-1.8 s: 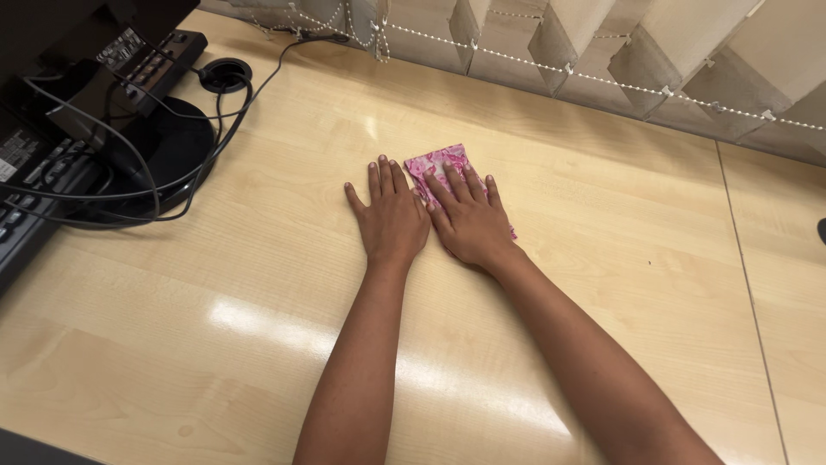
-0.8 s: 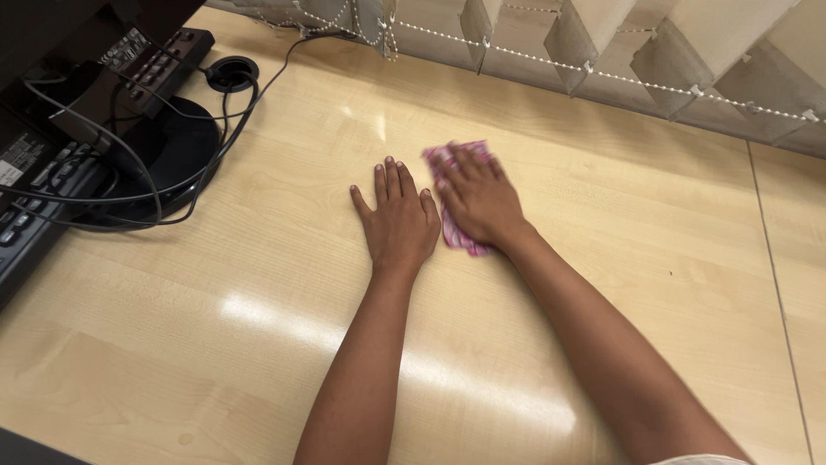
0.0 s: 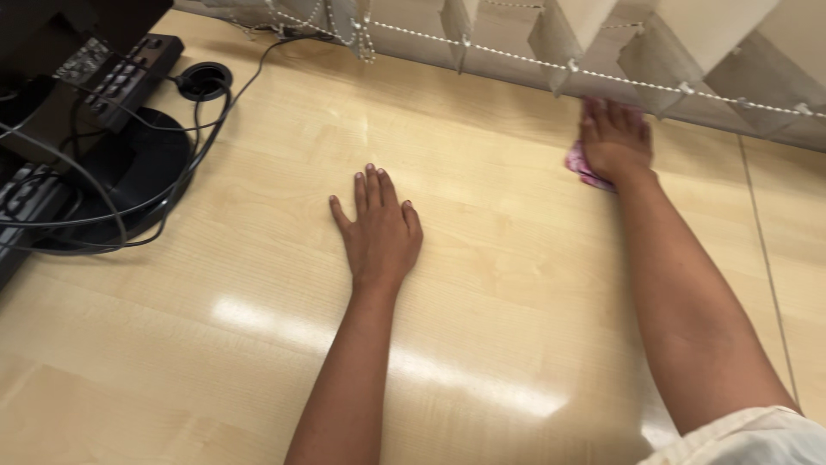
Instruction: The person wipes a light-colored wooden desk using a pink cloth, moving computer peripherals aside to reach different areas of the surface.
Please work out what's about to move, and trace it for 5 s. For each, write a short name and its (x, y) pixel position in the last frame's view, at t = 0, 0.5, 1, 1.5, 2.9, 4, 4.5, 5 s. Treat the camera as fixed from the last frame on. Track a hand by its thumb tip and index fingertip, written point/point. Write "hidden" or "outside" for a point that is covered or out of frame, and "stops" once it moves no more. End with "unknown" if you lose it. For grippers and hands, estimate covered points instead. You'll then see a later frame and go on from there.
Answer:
pink patterned cloth: (609, 145) (687, 185) (445, 202) (634, 216) (346, 218) (239, 202) (262, 220) (230, 264)
left hand: (405, 205)/(377, 171) (403, 205)/(373, 170) (403, 203)/(375, 171) (405, 210)/(386, 176) (306, 188)/(291, 176) (268, 173)/(225, 151) (298, 198)/(255, 167) (271, 246)/(221, 207)
right hand: (585, 120)/(594, 95) (671, 156)/(713, 149) (412, 200)/(408, 160) (609, 195)/(622, 165) (322, 228)/(316, 177) (381, 177)/(386, 140) (392, 181)/(405, 140) (493, 185)/(494, 146)

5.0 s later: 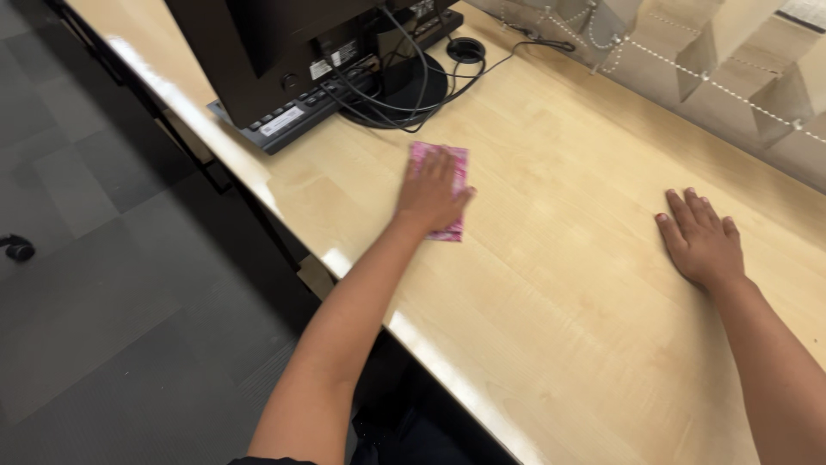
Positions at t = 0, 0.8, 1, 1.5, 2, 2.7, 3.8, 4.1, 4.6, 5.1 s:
pink patterned cloth: (436, 191) (392, 193) (375, 181) (314, 184) (397, 224) (330, 190) (421, 177) (456, 165) (465, 135) (380, 184)
left hand: (472, 190)/(450, 151) (424, 180)/(396, 149) (405, 167)/(377, 140) (338, 169)/(299, 148) (431, 215)/(403, 183) (362, 181)/(331, 152) (449, 171)/(431, 137) (486, 157)/(472, 128) (488, 125)/(473, 101) (408, 177)/(391, 147)
right hand: (661, 219)/(672, 192) (532, 195)/(551, 168) (509, 195)/(514, 165) (508, 191)/(514, 163) (510, 191)/(515, 163) (508, 194)/(513, 167) (633, 188)/(654, 165) stops

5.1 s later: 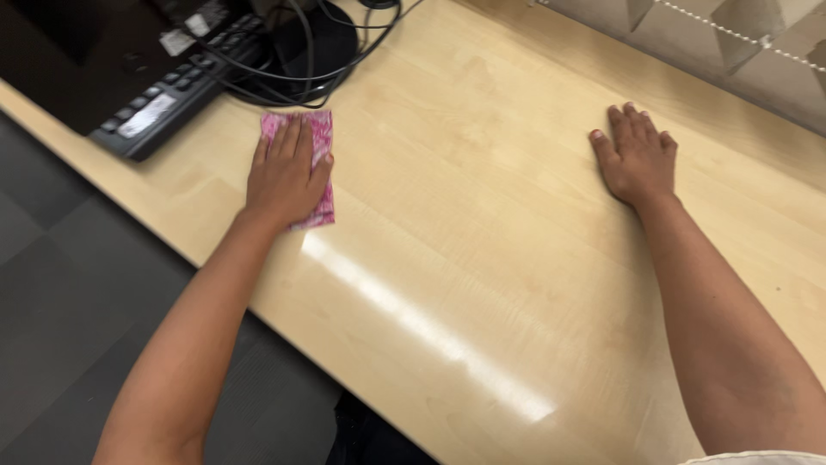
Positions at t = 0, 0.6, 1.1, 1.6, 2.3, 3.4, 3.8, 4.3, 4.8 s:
pink patterned cloth: (297, 169) (488, 228) (517, 147) (358, 132) (291, 235) (342, 186) (498, 183) (410, 142) (502, 154)
left hand: (328, 158)/(304, 121) (527, 241)/(522, 187) (558, 143)/(535, 99) (392, 123)/(362, 83) (336, 230)/(296, 180) (393, 176)/(362, 131) (556, 190)/(535, 137) (452, 132)/(426, 95) (555, 147)/(526, 108)

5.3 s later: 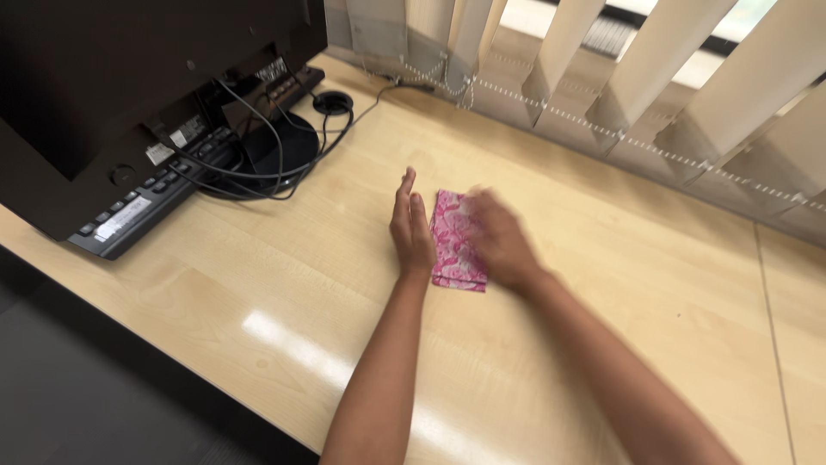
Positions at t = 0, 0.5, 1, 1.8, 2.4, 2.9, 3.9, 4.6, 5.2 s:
pink patterned cloth: (458, 240) (540, 220) (535, 227) (631, 250) (453, 197) (447, 160) (536, 192) (565, 214) (635, 193)
left hand: (416, 196)/(412, 172) (407, 237)/(400, 211) (409, 230)/(401, 204) (408, 232)/(399, 208) (400, 223)/(371, 196) (397, 224)/(376, 199) (394, 224)/(373, 198) (386, 228)/(368, 202) (407, 233)/(369, 204)
right hand: (468, 234)/(471, 203) (510, 225)/(528, 192) (504, 237)/(516, 203) (610, 247)/(623, 214) (432, 208)/(440, 176) (432, 170)/(435, 148) (509, 202)/(524, 174) (541, 220)/(549, 194) (605, 185)/(632, 164)

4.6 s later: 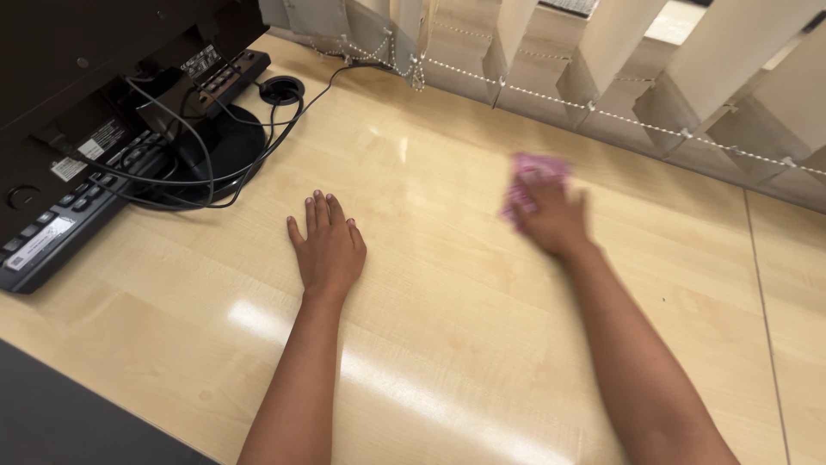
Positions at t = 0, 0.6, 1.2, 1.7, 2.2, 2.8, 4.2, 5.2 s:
pink patterned cloth: (536, 192) (606, 163) (576, 206) (381, 346) (473, 273) (533, 263) (533, 329) (538, 196)
left hand: (349, 224)/(327, 198) (371, 228)/(328, 200) (373, 224)/(360, 197) (381, 214)/(367, 199) (384, 214)/(370, 202) (396, 239)/(383, 215) (406, 242)/(379, 219) (434, 250)/(432, 220)
right hand: (511, 201)/(519, 172) (575, 158)/(602, 133) (552, 220)/(561, 187) (372, 381)/(350, 329) (445, 303)/(451, 245) (512, 289)/(515, 242) (524, 363)/(507, 304) (512, 206)/(518, 176)

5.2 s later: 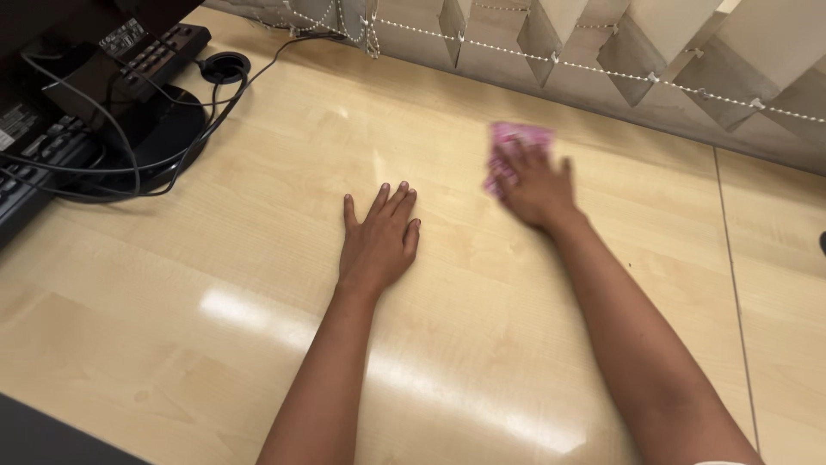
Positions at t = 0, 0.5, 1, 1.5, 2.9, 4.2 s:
pink patterned cloth: (519, 161) (587, 139) (685, 176) (472, 214) (559, 199) (557, 261)
left hand: (414, 222)/(410, 191) (415, 223)/(411, 193) (415, 223)/(411, 192) (415, 222)/(411, 191) (420, 211)/(410, 177) (417, 258)/(407, 226)
right hand: (493, 173)/(498, 142) (554, 151)/(566, 127) (640, 169)/(679, 150) (457, 235)/(457, 195) (522, 209)/(548, 179) (522, 269)/(543, 234)

